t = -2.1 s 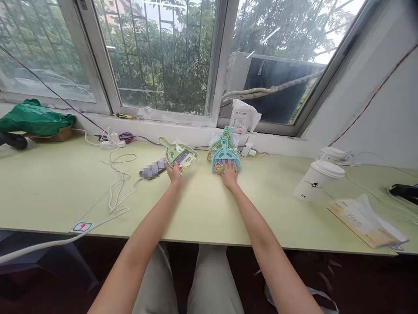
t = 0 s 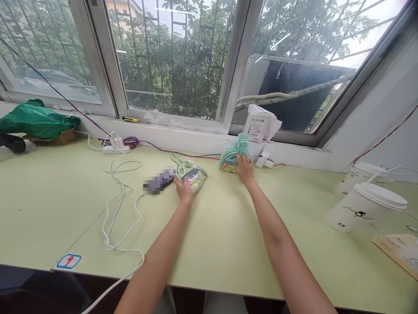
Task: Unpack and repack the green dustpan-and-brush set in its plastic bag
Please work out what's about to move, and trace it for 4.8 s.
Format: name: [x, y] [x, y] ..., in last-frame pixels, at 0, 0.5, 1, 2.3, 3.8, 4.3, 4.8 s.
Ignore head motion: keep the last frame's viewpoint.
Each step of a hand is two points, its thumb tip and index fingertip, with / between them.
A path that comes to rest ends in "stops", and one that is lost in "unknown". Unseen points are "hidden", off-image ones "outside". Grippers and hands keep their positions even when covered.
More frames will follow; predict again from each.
green dustpan-and-brush set: [191, 173] [192, 173] [198, 169] [230, 178] [213, 182] [225, 181] [238, 180]
clear plastic bag: [191, 173] [192, 173] [199, 169] [235, 180] [136, 181] stops
yellow-green label card: [197, 181] [198, 180] [205, 177] [236, 193] [240, 185] [301, 207] [301, 207]
left hand: [186, 177]/[179, 176] [187, 176]/[180, 175] [193, 174]/[187, 169] [216, 181]/[213, 180] [205, 180]/[202, 174] [216, 186]/[215, 173] [233, 204]/[235, 185]
right hand: [237, 163]/[238, 156] [237, 167]/[237, 161] [226, 176]/[222, 172] [236, 188]/[239, 187] [242, 183]/[235, 189] [262, 177]/[254, 178] [234, 189]/[237, 180]

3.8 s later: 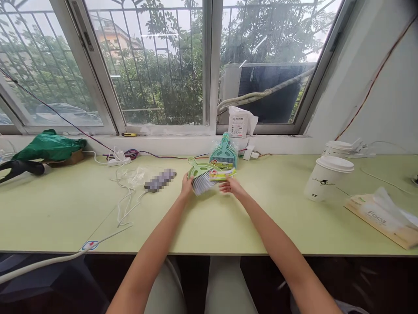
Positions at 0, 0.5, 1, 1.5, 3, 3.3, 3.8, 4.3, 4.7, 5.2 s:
green dustpan-and-brush set: [202, 176] [207, 172] [215, 168] [215, 177] [225, 194] [225, 194] [225, 193] [222, 191] [211, 181] [192, 178]
yellow-green label card: [222, 174] [276, 186] [276, 186] [276, 186] [276, 186] [276, 186] [276, 186] [276, 186] [280, 187] [225, 179]
left hand: [194, 175]/[192, 171] [199, 176]/[198, 167] [211, 186]/[211, 172] [207, 178]/[207, 167] [215, 198]/[212, 202] [204, 190]/[209, 181] [208, 191]/[212, 192] [210, 181]/[207, 169] [207, 182]/[202, 177] [187, 178]/[185, 178]
right hand: [226, 173]/[221, 179] [239, 165]/[234, 168] [213, 176]/[216, 169] [217, 170]/[219, 171] [222, 189]/[224, 188] [218, 189]/[220, 188] [217, 190]/[218, 189] [218, 183]/[220, 181] [262, 175]/[268, 168] [230, 183]/[223, 183]

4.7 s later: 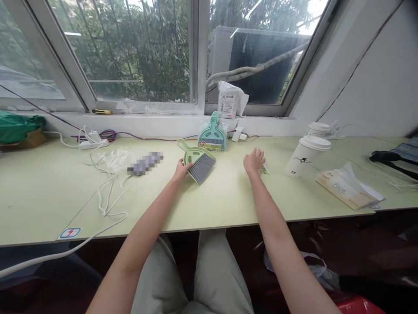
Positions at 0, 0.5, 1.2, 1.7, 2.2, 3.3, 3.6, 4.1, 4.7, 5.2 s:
green dustpan-and-brush set: [199, 162] [179, 160] [182, 159] [198, 156] [197, 157] [201, 160] [203, 158] [197, 167] [203, 152] [200, 148]
clear plastic bag: [116, 160] [116, 160] [116, 160] [116, 160] [116, 160] [120, 160] [165, 161] [163, 159] [183, 144] [192, 138]
yellow-green label card: [264, 167] [213, 160] [212, 166] [208, 157] [203, 162] [206, 163] [208, 160] [204, 167] [206, 156] [204, 154]
left hand: [194, 164]/[189, 159] [173, 160]/[171, 160] [180, 159]/[174, 156] [200, 163]/[193, 153] [197, 166]/[192, 155] [142, 157]/[144, 158] [154, 164]/[159, 167] [163, 162]/[163, 164] [190, 152]/[190, 146] [185, 148]/[188, 148]
right hand: [249, 156]/[254, 149] [217, 165]/[211, 164] [209, 166]/[208, 165] [197, 163]/[198, 150] unknown

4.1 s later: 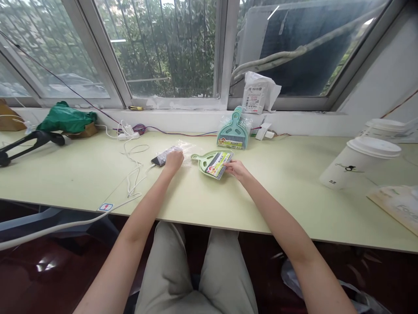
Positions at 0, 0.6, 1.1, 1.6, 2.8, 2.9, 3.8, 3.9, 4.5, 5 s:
green dustpan-and-brush set: [214, 163] [221, 148] [216, 144] [217, 144] [221, 140] [223, 139] [227, 140] [227, 140] [226, 143] [219, 148]
clear plastic bag: [181, 153] [198, 139] [207, 134] [206, 130] [213, 133] [215, 133] [217, 136] [217, 136] [216, 138] [210, 136]
yellow-green label card: [219, 164] [222, 153] [220, 151] [221, 151] [223, 154] [225, 153] [232, 149] [231, 149] [230, 151] [224, 154]
left hand: [182, 155]/[182, 158] [206, 148]/[207, 142] [202, 143]/[205, 143] [207, 147]/[206, 148] [210, 151]/[213, 151] [213, 153]/[216, 151] [220, 156]/[224, 152] [217, 154]/[219, 147] [225, 160]/[218, 150] [219, 147]/[216, 143]
right hand: [223, 164]/[223, 161] [224, 154]/[226, 153] [223, 153]/[225, 151] [224, 152]/[227, 150] [225, 152]/[226, 153] [227, 152]/[228, 153] [234, 147]/[239, 143] [233, 147]/[238, 143] [232, 150]/[238, 143] [226, 151]/[235, 143]

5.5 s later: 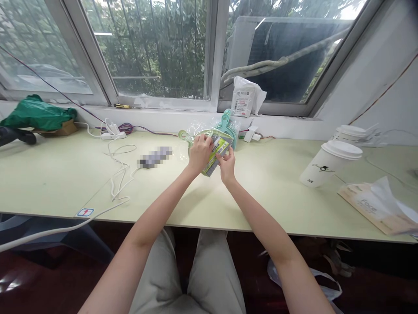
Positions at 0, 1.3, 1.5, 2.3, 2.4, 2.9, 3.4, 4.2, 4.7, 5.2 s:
green dustpan-and-brush set: [210, 149] [213, 152] [213, 151] [218, 146] [221, 147] [222, 140] [222, 141] [218, 142] [226, 139] [220, 142]
clear plastic bag: [203, 139] [205, 142] [205, 142] [211, 140] [215, 140] [217, 135] [217, 136] [214, 137] [224, 137] [220, 140]
yellow-green label card: [216, 154] [218, 155] [218, 154] [225, 146] [226, 150] [230, 143] [230, 147] [223, 149] [230, 147] [223, 150]
left hand: [214, 144]/[213, 144] [215, 144]/[217, 146] [213, 141]/[216, 141] [217, 150]/[224, 142] [216, 153]/[223, 146] [220, 156]/[225, 154] [220, 157]/[220, 144] [215, 154]/[202, 141] [219, 156]/[222, 153] [214, 155]/[210, 149]
right hand: [216, 152]/[223, 144] [219, 152]/[225, 146] [220, 151]/[226, 145] [225, 150]/[232, 145] [227, 150]/[234, 145] [231, 149]/[237, 146] [232, 148]/[237, 146] [226, 149]/[234, 146] [231, 147]/[234, 144] [226, 150]/[229, 148]

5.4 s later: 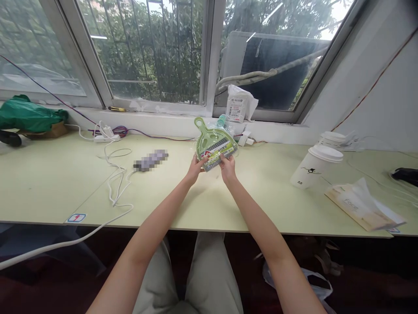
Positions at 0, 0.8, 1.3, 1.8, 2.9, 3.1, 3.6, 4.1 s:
green dustpan-and-brush set: [215, 145] [212, 145] [211, 145] [211, 147] [201, 147] [198, 147] [203, 156] [207, 157]
clear plastic bag: [215, 144] [212, 145] [211, 146] [211, 148] [201, 147] [199, 147] [203, 158] [207, 157]
yellow-green label card: [218, 154] [216, 154] [215, 153] [214, 153] [204, 152] [201, 152] [206, 163] [208, 166]
left hand: [209, 158]/[205, 152] [207, 157]/[202, 151] [206, 157]/[202, 150] [206, 157]/[201, 151] [196, 155]/[191, 148] [192, 155]/[189, 149] [198, 165]/[200, 163] [198, 160]/[201, 159]
right hand: [220, 153]/[223, 151] [220, 154]/[224, 153] [218, 155]/[222, 150] [215, 157]/[221, 152] [221, 157]/[220, 155] [223, 161]/[217, 153] [223, 156]/[222, 157] unknown

